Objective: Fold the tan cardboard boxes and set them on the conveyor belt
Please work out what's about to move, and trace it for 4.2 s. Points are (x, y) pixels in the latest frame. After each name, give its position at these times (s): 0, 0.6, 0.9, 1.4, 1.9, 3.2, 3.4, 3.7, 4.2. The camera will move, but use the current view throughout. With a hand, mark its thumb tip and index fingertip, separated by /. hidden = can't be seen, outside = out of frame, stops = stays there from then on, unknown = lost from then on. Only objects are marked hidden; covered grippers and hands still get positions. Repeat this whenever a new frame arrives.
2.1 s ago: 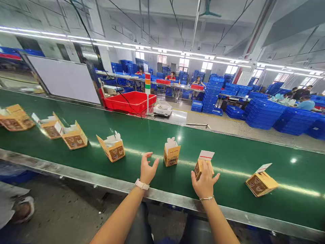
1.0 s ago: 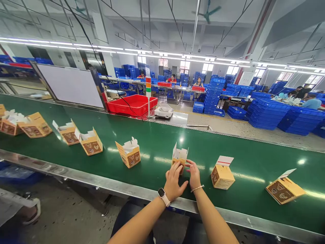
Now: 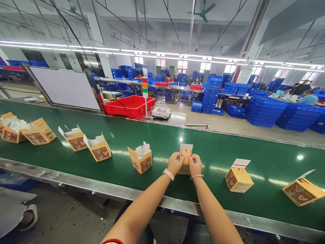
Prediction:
tan cardboard box: (185, 161) (195, 165) (224, 170) stops
tan cardboard box: (142, 159) (142, 159) (142, 159) (161, 159) (169, 171) (180, 174) (183, 175) (183, 174) (192, 173)
left hand: (183, 157)/(182, 157) (191, 158)/(188, 155) (145, 158)/(139, 154) (167, 167)/(154, 154) (165, 184)/(162, 173) (185, 169)/(182, 162) (189, 170)/(188, 163) (183, 163)/(185, 164) (135, 157)/(135, 154)
right hand: (189, 156)/(189, 160) (200, 157)/(204, 156) (183, 172)/(189, 162) (173, 156)/(177, 147) (184, 163)/(179, 158) (187, 166)/(191, 163) (191, 166)/(195, 164) (188, 177)/(188, 170) (196, 179)/(198, 172)

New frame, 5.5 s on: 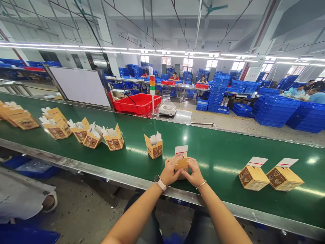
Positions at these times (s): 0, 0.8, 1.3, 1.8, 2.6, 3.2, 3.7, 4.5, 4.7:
tan cardboard box: (181, 165) (190, 171) (197, 174) (203, 177) (221, 190) (227, 189) outside stops
tan cardboard box: (155, 146) (155, 146) (155, 146) (155, 146) (155, 146) (155, 146) (204, 163) (204, 172) (206, 171)
left hand: (182, 169)/(184, 159) (185, 163)/(180, 156) (199, 168)/(196, 164) (206, 171)/(203, 167) (221, 185)/(221, 179) (219, 173)/(219, 173) (199, 168)/(195, 150) (200, 171)/(204, 171) (202, 170)/(204, 171)
right hand: (181, 172)/(180, 163) (192, 164)/(197, 165) (200, 167)/(203, 165) (207, 167)/(208, 165) (220, 180)/(223, 182) (227, 179)/(227, 181) (206, 183)/(209, 176) (205, 176)/(204, 173) (206, 167)/(208, 175)

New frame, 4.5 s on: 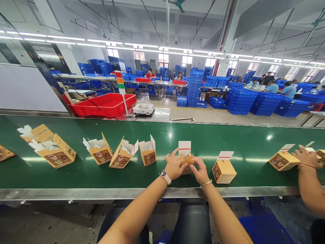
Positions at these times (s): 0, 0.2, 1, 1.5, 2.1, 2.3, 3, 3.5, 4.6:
tan cardboard box: (186, 163) (188, 161) (200, 163) (209, 165) (224, 167) (227, 167) (239, 165) stops
tan cardboard box: (148, 153) (148, 153) (148, 153) (148, 153) (148, 153) (148, 153) (208, 154) (205, 159) (229, 169)
left hand: (186, 163)/(189, 161) (187, 161)/(189, 162) (199, 157)/(197, 155) (209, 174)/(211, 160) (217, 175)/(220, 167) (217, 174)/(223, 161) (192, 168)/(187, 161) (188, 177)/(185, 172) (220, 163)/(216, 160)
right hand: (190, 166)/(189, 163) (191, 158)/(193, 165) (203, 156)/(203, 154) (209, 169)/(206, 166) (217, 172)/(215, 167) (219, 174)/(218, 166) (191, 161)/(201, 150) (198, 162)/(200, 151) (219, 164)/(222, 160)

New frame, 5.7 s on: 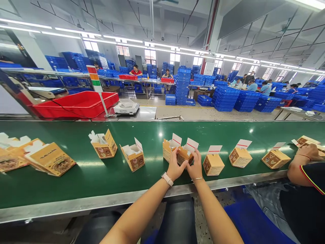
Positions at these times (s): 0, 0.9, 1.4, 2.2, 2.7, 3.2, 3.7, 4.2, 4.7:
tan cardboard box: (185, 155) (191, 161) (199, 162) (288, 142) stops
tan cardboard box: (170, 149) (170, 149) (170, 149) (194, 153) (203, 156) (210, 155) (218, 156) (237, 157) (247, 154)
left hand: (185, 160)/(179, 148) (193, 155)/(193, 153) unknown
right hand: (185, 160)/(188, 151) (195, 156)/(196, 155) (202, 156)/(206, 152) (199, 165)/(201, 155) (203, 155)/(201, 156) (209, 153)/(212, 150) (216, 151)/(215, 152) (228, 151)/(227, 152) (249, 157)/(248, 157)

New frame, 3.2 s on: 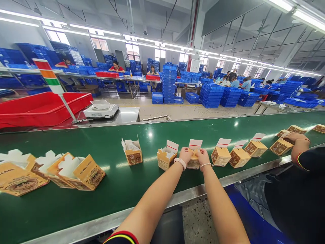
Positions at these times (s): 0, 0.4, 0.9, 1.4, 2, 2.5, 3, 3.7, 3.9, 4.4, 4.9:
tan cardboard box: (193, 159) (199, 160) (213, 160) (216, 158) (259, 152) stops
tan cardboard box: (166, 158) (166, 158) (166, 158) (166, 158) (212, 151) (211, 154) (227, 146) stops
tan cardboard box: (134, 153) (134, 153) (134, 153) (134, 153) (134, 153) (134, 153) (134, 153) (194, 164) (196, 162) (200, 163) (206, 159)
left hand: (194, 153)/(189, 149) (197, 152)/(196, 151) (214, 155)/(210, 152) (219, 156)/(215, 151) (200, 152)/(200, 149) (206, 150)/(201, 146) (193, 173)/(191, 169) (189, 165)/(190, 154) (190, 162)/(192, 154) (198, 157)/(194, 153) (201, 171)/(199, 164)
right hand: (194, 153)/(198, 150) (201, 151)/(201, 152) (213, 150)/(212, 150) (232, 154)/(232, 154) (203, 150)/(201, 150) (207, 148)/(211, 147) (183, 152)/(190, 148) (193, 167)/(193, 156) (190, 166)/(191, 158) (201, 157)/(206, 156) (208, 162)/(214, 158)

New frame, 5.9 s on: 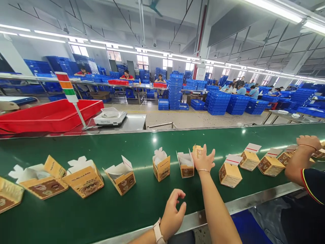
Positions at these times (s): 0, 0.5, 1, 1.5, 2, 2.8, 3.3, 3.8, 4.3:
tan cardboard box: (198, 153) (221, 157) (224, 186) (225, 190) (231, 188) (255, 176) (264, 161) stops
tan cardboard box: (186, 165) (186, 165) (186, 165) (186, 165) (186, 165) (242, 153) (246, 175) (253, 177) (246, 185)
left hand: (184, 207)/(185, 200) (202, 233)/(200, 225) (203, 217)/(209, 204) (201, 222)/(206, 202) (215, 202)/(206, 195) (220, 189)/(213, 174) (223, 209)/(219, 192) (234, 202)/(234, 196) (229, 194)/(227, 189)
right hand: (192, 154)/(204, 147) (209, 179)/(217, 167) (214, 214)/(211, 194) (212, 218)/(207, 198) (215, 202)/(217, 199) (237, 197)/(240, 198) (227, 218)/(229, 197) (236, 197)/(233, 205) (233, 193)/(236, 194)

